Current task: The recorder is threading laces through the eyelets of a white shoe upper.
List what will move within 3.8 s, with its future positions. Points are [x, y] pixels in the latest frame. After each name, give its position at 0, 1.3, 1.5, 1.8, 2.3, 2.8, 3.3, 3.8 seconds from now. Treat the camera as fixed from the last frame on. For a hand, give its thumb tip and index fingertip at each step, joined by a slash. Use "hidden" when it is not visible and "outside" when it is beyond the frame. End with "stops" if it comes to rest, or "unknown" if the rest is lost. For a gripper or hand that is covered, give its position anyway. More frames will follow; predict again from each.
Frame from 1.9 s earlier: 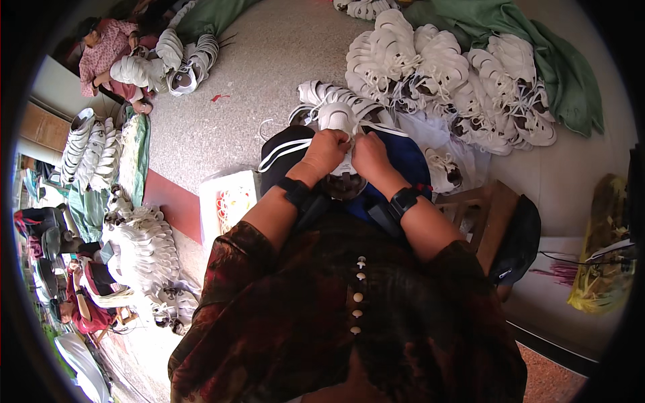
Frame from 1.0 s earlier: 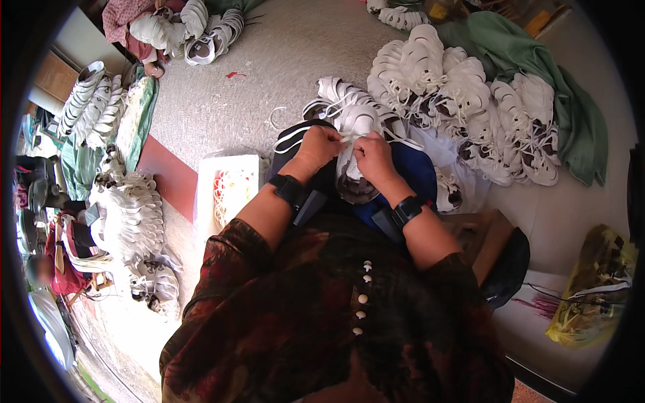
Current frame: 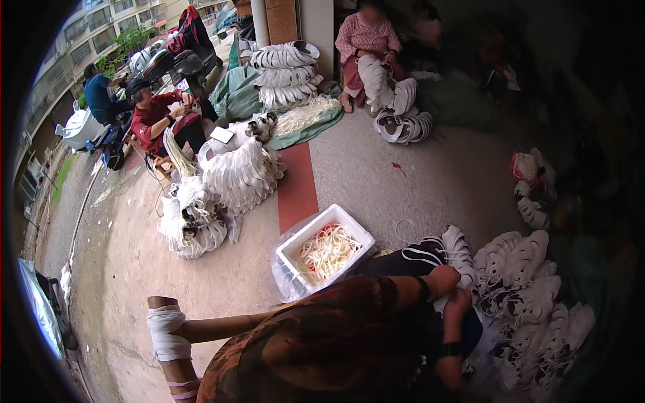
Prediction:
white shoelace: [428, 255] [425, 255] [458, 291] [458, 298] [459, 296] [453, 275] [452, 294] [447, 294]
left hand: [449, 285]/[448, 282] [448, 286]/[446, 282] [446, 286]/[445, 283] [446, 288]/[447, 282] [454, 287]/[453, 283] [451, 302]/[452, 297] [421, 264]/[422, 262] [398, 246]/[401, 243]
right hand: [452, 293]/[453, 287] [459, 295]/[458, 297] [479, 303]/[476, 308] [481, 309]/[477, 315] [466, 310]/[463, 316] [449, 320]/[442, 322] [499, 343]/[494, 349] [479, 325]/[482, 325]

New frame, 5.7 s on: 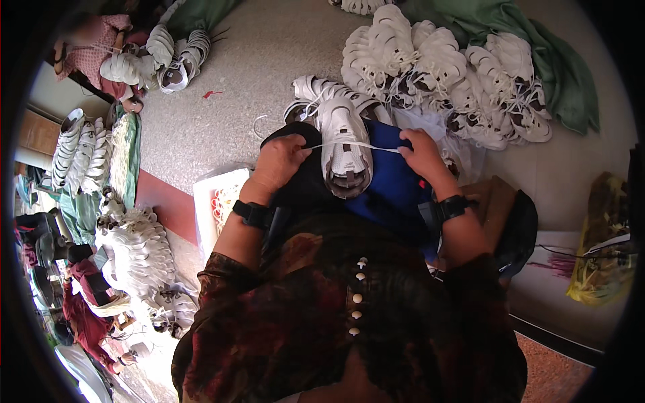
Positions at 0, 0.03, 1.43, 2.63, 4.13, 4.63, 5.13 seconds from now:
white shoelace: [347, 143] [347, 143] [348, 139] [351, 136] [353, 136] [356, 138] [360, 136]
left hand: [307, 152]/[302, 148] [313, 150]/[308, 146] [338, 157]/[331, 149] [179, 204]/[178, 206] [346, 140]/[344, 143] [351, 142]/[348, 143] [354, 140]/[350, 140]
right hand: [405, 153]/[405, 143] [397, 149]/[397, 138] [365, 148]/[366, 141] [520, 146]/[519, 146] [362, 137]/[367, 138] [361, 147]/[365, 141] [363, 144]/[365, 144]

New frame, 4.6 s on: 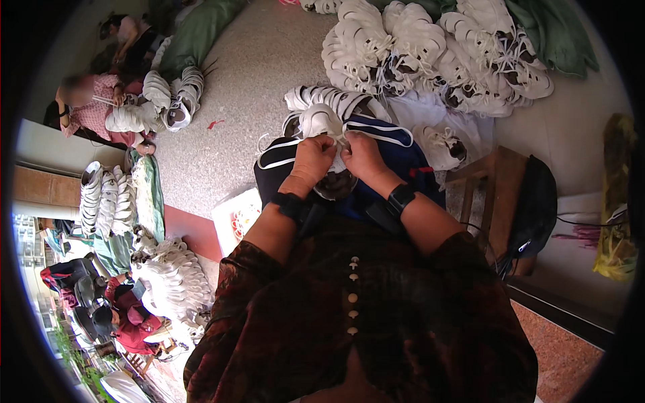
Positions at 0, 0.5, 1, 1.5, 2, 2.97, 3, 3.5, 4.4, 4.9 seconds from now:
white shoelace: [338, 141] [341, 138] [316, 140] [320, 140] [325, 140] [328, 141] stops
left hand: [333, 147]/[331, 147] [336, 143]/[333, 145] [309, 149]/[309, 147] [315, 144]/[313, 143] [321, 152]/[316, 153] [329, 161]/[329, 156] [328, 161]/[327, 156] [320, 157]/[319, 155] [316, 151]/[313, 155] [319, 153]/[313, 157]
right hand: [345, 148]/[348, 142] [346, 145]/[348, 144] [327, 148]/[326, 147] [332, 148]/[327, 148] [328, 150]/[322, 148] [341, 157]/[340, 155] [341, 156]/[340, 155] [336, 146]/[334, 143] [336, 138]/[334, 142] [337, 138]/[335, 142]

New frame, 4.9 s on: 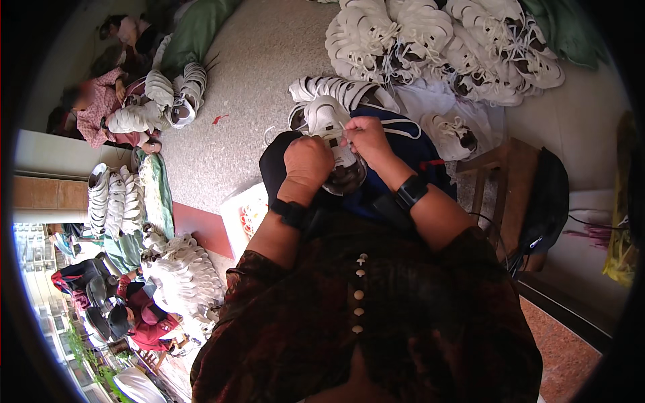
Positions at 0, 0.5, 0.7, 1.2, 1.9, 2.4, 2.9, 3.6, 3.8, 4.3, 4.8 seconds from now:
left hand: [326, 147]/[319, 150] [330, 143]/[330, 142] [332, 142]/[334, 143] [334, 145]/[333, 144] [329, 147]/[330, 142] [338, 155]/[338, 151] [334, 160]/[338, 156] [330, 161]/[334, 157] stops
right hand: [344, 131]/[342, 135] [343, 131]/[341, 132] [344, 131]/[342, 133] [344, 137]/[345, 138] [354, 130]/[355, 133] [346, 143]/[354, 141] [341, 129]/[342, 131] [349, 145]/[349, 144] stops

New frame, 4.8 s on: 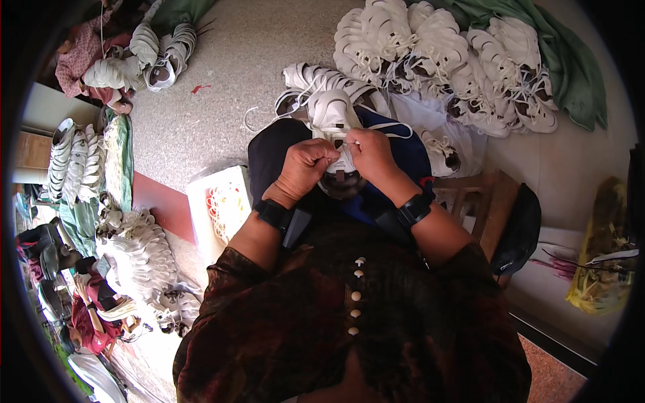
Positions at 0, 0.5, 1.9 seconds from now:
left hand: [333, 158]/[336, 155] [328, 150]/[330, 143] [335, 135]/[336, 123]
right hand: [351, 144]/[351, 144] [343, 154]/[345, 144] [348, 149]/[345, 141]

